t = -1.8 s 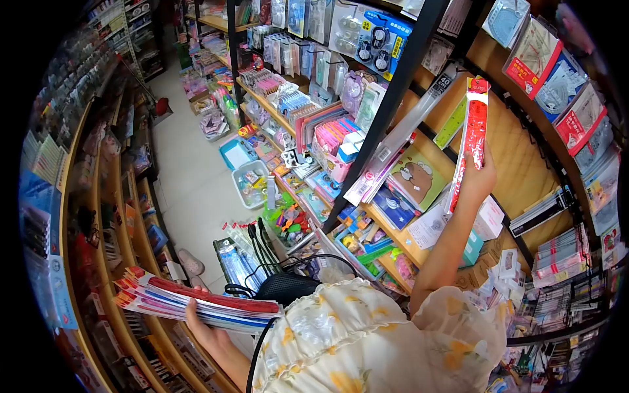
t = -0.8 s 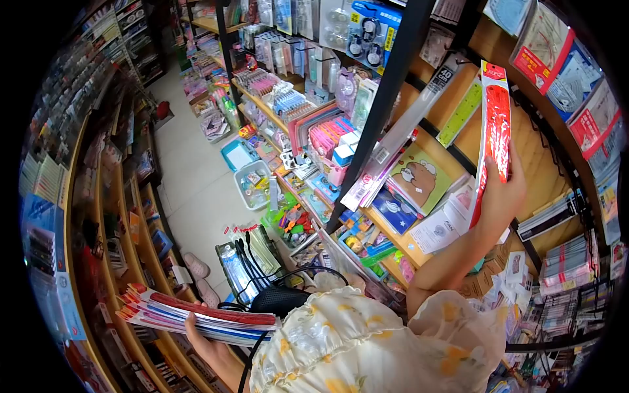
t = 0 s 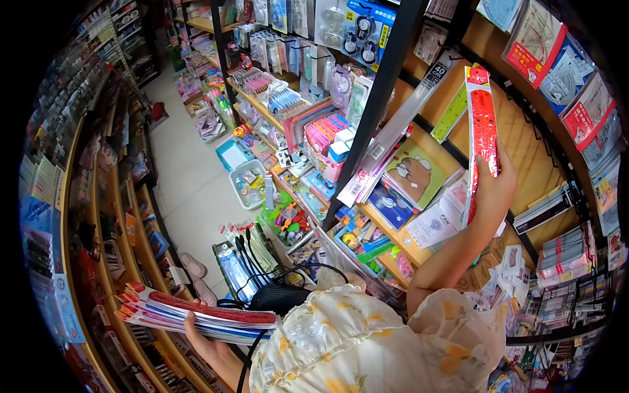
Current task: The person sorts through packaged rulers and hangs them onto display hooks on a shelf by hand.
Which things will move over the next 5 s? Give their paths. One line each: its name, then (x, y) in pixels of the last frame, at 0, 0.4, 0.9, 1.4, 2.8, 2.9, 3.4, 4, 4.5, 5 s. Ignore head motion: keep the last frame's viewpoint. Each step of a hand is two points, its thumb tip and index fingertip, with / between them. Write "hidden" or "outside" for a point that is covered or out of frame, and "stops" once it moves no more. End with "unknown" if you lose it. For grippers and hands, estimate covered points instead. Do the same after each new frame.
red packaged ruler: (483, 140) (480, 136) (481, 138) (484, 137) (484, 132) (482, 131) (484, 131) (489, 118) (494, 119) (502, 123)
right hand: (484, 157)/(500, 139) (480, 156)/(498, 137) (480, 154)/(498, 137) (484, 152)/(500, 134) (486, 152)/(500, 134) (486, 152)/(500, 135) (487, 146)/(500, 127) (489, 124)/(502, 103) (496, 122)/(504, 102) (506, 135)/(516, 112)

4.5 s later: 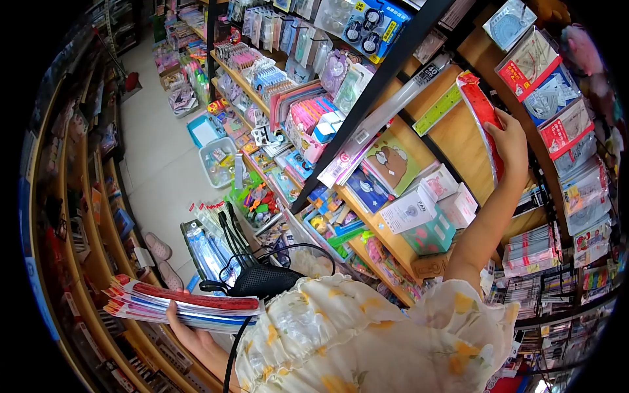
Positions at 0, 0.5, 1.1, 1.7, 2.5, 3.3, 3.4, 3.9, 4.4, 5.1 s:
bundle of packaged rulers: (180, 308) (181, 306) (184, 305) (188, 305) (191, 304) (191, 298) (190, 297) (190, 294) (184, 291) (183, 292)
red packaged ruler: (486, 120) (493, 125) (499, 127) (502, 124) (514, 110) (518, 100) (518, 101) (504, 118) (471, 117) (445, 135)
red packaged ruler: (197, 300) (198, 298) (199, 297) (203, 298) (207, 297) (206, 293) (206, 291) (206, 290) (202, 286) (200, 286)
left hand: (172, 302)/(172, 292) (174, 299)/(173, 290) (174, 297)/(174, 288) (177, 297)/(178, 288) (181, 295)/(183, 286) (182, 290)/(187, 282) (182, 289)/(186, 281) (180, 287)/(184, 277) (177, 282)/(179, 274) (180, 283)/(178, 274)
right hand: (488, 123)/(496, 108) (497, 134)/(506, 118) (503, 139)/(512, 120) (509, 136)/(513, 120) (519, 111)/(518, 99) (531, 104)/(527, 89) (531, 106)/(528, 92) (503, 130)/(511, 114) (469, 139)/(481, 122) (430, 149)/(441, 150)

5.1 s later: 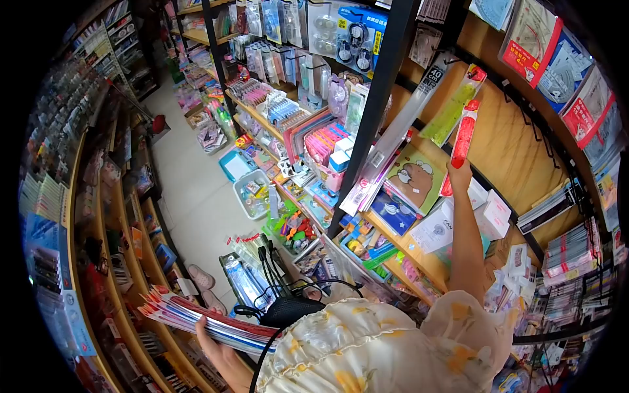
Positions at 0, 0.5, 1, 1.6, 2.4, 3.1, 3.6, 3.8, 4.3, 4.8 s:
bundle of packaged rulers: (206, 323) (201, 328) (201, 325) (199, 328) (202, 332) (205, 337) (210, 333) (211, 330) (194, 330) (176, 347)
red packaged ruler: (462, 142) (469, 130) (481, 144) (488, 145) (492, 142) (483, 129) (469, 112) (457, 115) (447, 121) (447, 121)
red packaged ruler: (221, 318) (216, 323) (216, 319) (213, 322) (216, 327) (218, 331) (223, 326) (225, 323) (203, 321) (177, 333)
left hand: (202, 316)/(202, 308) (196, 322)/(199, 314) (195, 318)/(198, 310) (193, 321)/(195, 312) (193, 326)/(198, 320) (196, 331)/(200, 324) (202, 325)/(205, 318) (203, 322)/(207, 316) (191, 332)/(189, 310) (181, 345)/(177, 320)
right hand: (449, 161)/(460, 160) (464, 165)/(482, 144) (482, 173)/(493, 154) (491, 177)/(503, 156) (499, 168)/(509, 147) (490, 147)/(496, 129) (466, 132)/(477, 120) (444, 129)/(461, 116) (326, 218)/(320, 203) (220, 354)/(188, 323)

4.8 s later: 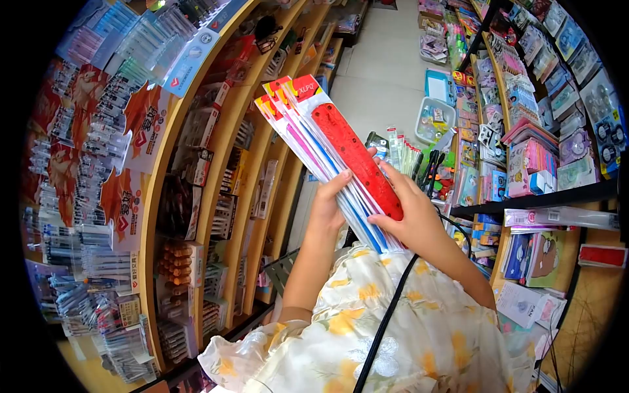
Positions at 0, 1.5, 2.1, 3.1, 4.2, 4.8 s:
bundle of packaged rulers: (332, 167) (422, 177) (441, 151) (434, 147) (422, 148) (414, 151)
red packaged ruler: (355, 157) (482, 193) (512, 176) hidden hidden hidden
left hand: (349, 171)/(357, 145) (402, 164)/(411, 144) (451, 200)/(435, 164) (448, 184)/(436, 155) (435, 181)/(421, 156) (429, 182)/(413, 156)
right hand: (375, 217)/(386, 162) (444, 228)/(447, 196) (439, 205)/(453, 179) (590, 280)/(601, 285) (584, 281)/(596, 287) (582, 279)/(594, 285)

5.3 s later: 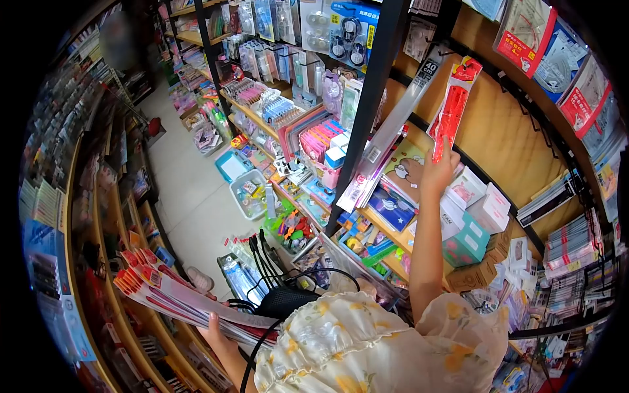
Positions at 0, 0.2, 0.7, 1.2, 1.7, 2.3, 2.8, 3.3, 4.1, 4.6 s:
bundle of packaged rulers: (189, 300) (189, 299) (191, 298) (187, 310) (175, 332) (187, 314) (185, 293) (182, 292) (191, 288) (192, 298)
red packaged ruler: (452, 108) (451, 101) (456, 92) (431, 118) stops
pink packaged ruler: hidden hidden hidden hidden (156, 354) (453, 121) (454, 123) (448, 126) (444, 129) (442, 134)
left hand: (213, 312)/(199, 297) (215, 312)/(199, 297) (218, 309)/(202, 296) (212, 315)/(202, 300) (201, 330)/(194, 321) (208, 319)/(199, 305) (212, 302)/(200, 292) (206, 301)/(198, 292) (215, 296)/(207, 289) (214, 305)/(206, 298)
right hand: (432, 151)/(446, 137) (433, 134)/(445, 121) (440, 118)/(452, 106) (270, 254)/(274, 215) (232, 323)/(222, 318) (446, 152)/(452, 146) (451, 147)/(455, 139) (448, 144)/(454, 135) (445, 145)/(447, 138) (445, 145)/(447, 137)

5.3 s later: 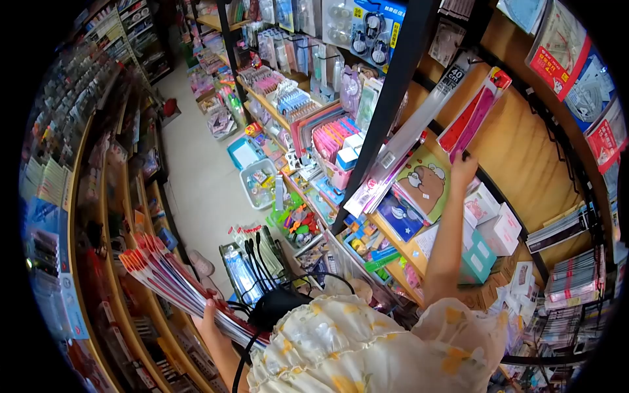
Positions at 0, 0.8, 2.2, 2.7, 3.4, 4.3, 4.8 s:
bundle of packaged rulers: (187, 291) (187, 292) (199, 282) (195, 286) (194, 279) (198, 275) (200, 279)
pink packaged ruler: (478, 116) (470, 142) stops
red packaged ruler: hidden (204, 284) (490, 138) (487, 133) (505, 145) (512, 143) (514, 142)
left hand: (210, 300)/(201, 289) (216, 314)/(212, 292) (221, 306)/(222, 281) stops
right hand: (461, 151)/(469, 153) (235, 333)/(220, 282) (462, 184)/(490, 163) (466, 176)/(490, 156) (493, 202)/(514, 169) (506, 195)/(520, 163) (511, 193)/(522, 164)

